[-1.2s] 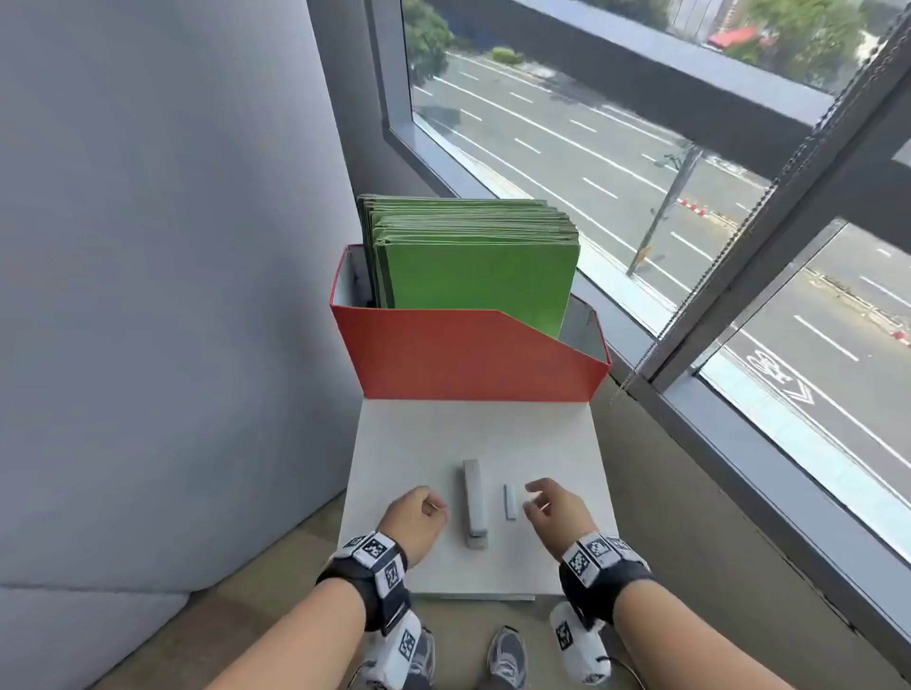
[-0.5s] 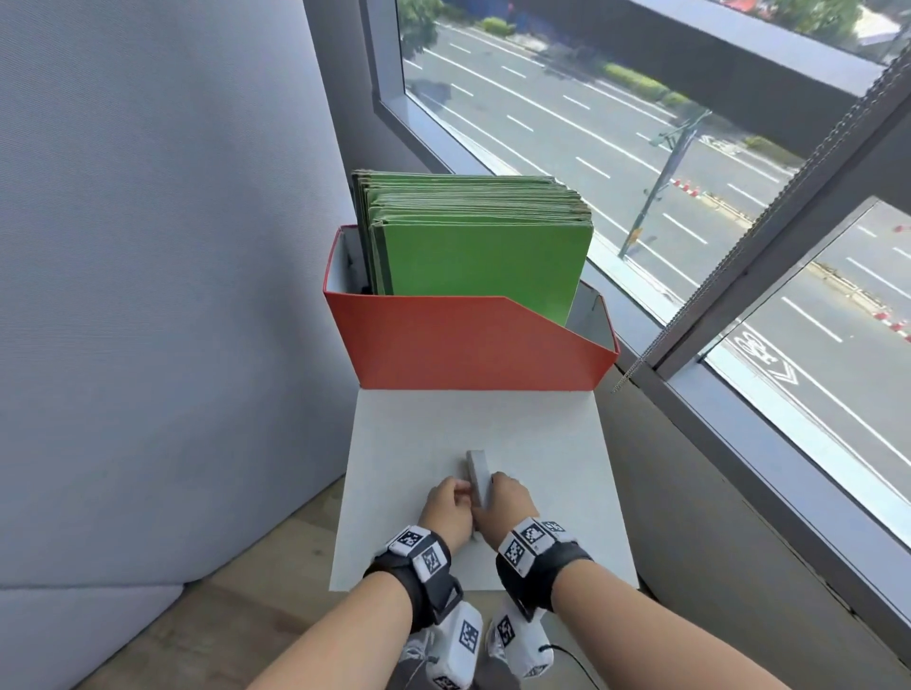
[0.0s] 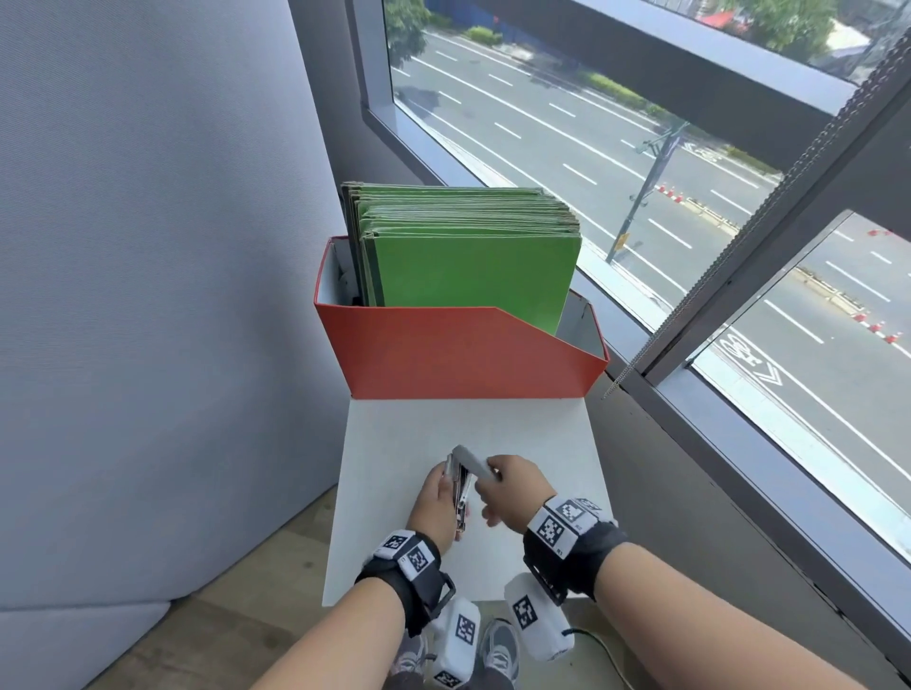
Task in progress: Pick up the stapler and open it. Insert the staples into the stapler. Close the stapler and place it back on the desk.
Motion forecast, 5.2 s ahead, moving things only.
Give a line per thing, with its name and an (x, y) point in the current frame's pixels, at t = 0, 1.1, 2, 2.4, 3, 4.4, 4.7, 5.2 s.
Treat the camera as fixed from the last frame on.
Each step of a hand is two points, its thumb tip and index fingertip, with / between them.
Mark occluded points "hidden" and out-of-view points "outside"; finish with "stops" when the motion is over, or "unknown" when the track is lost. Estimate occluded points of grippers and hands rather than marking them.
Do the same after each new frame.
grey stapler: (461, 484) (473, 492) (473, 495) (440, 483) (435, 457) (471, 484) (481, 504) (484, 489)
strip of staples: (506, 502) (506, 502) (506, 502) (502, 495) (482, 474) hidden hidden hidden
left hand: (447, 471)/(466, 466) (462, 484)/(475, 474) (467, 462)/(490, 494) (426, 452)/(455, 479) (418, 429)/(450, 455) (455, 449)/(488, 478) (465, 465)/(500, 504) (470, 497)/(505, 520)
right hand: (485, 478)/(482, 491) (460, 412)/(485, 443) (475, 409)/(481, 454) (494, 500)/(516, 492) (485, 488)/(488, 500) (480, 396)/(481, 395) (482, 394)/(471, 407) (488, 386)/(478, 398)

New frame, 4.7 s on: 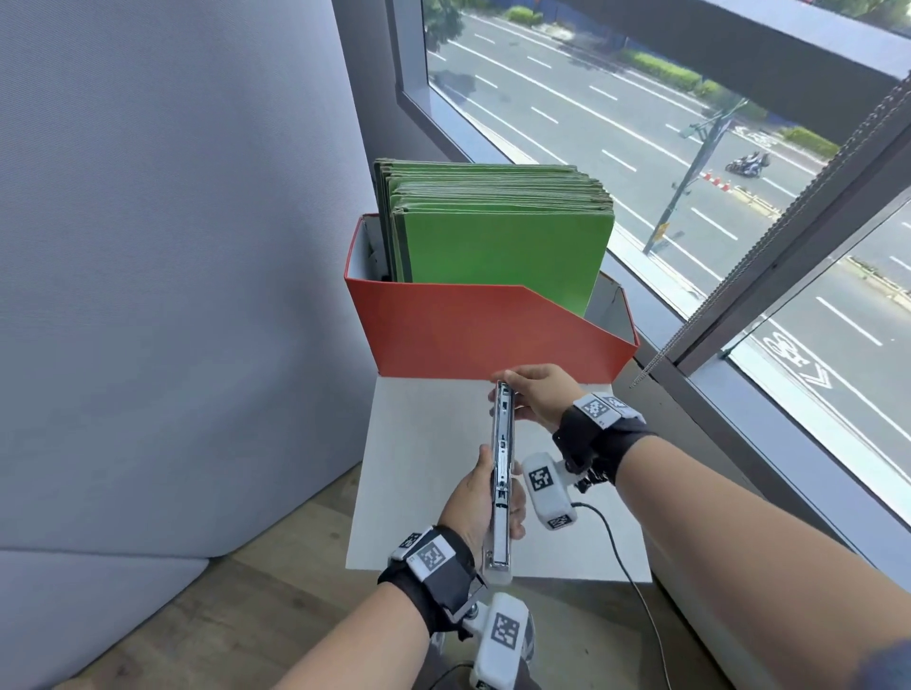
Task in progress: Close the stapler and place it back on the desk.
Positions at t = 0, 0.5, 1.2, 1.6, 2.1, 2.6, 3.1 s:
grey stapler: (501, 481) (504, 467) (496, 479) (488, 454) (497, 466) (506, 474) (444, 406)
left hand: (487, 442)/(520, 481) (490, 475)/(524, 499) (490, 454)/(511, 471) (475, 436)/(496, 450) (498, 437)/(517, 452) (504, 467)/(501, 453) (439, 402)/(450, 389)
right hand: (506, 374)/(494, 386) (512, 366)/(502, 378) (501, 423)/(488, 413) (491, 491)/(478, 475) (492, 480)/(499, 454) (499, 488)/(509, 469) (438, 415)/(437, 419)

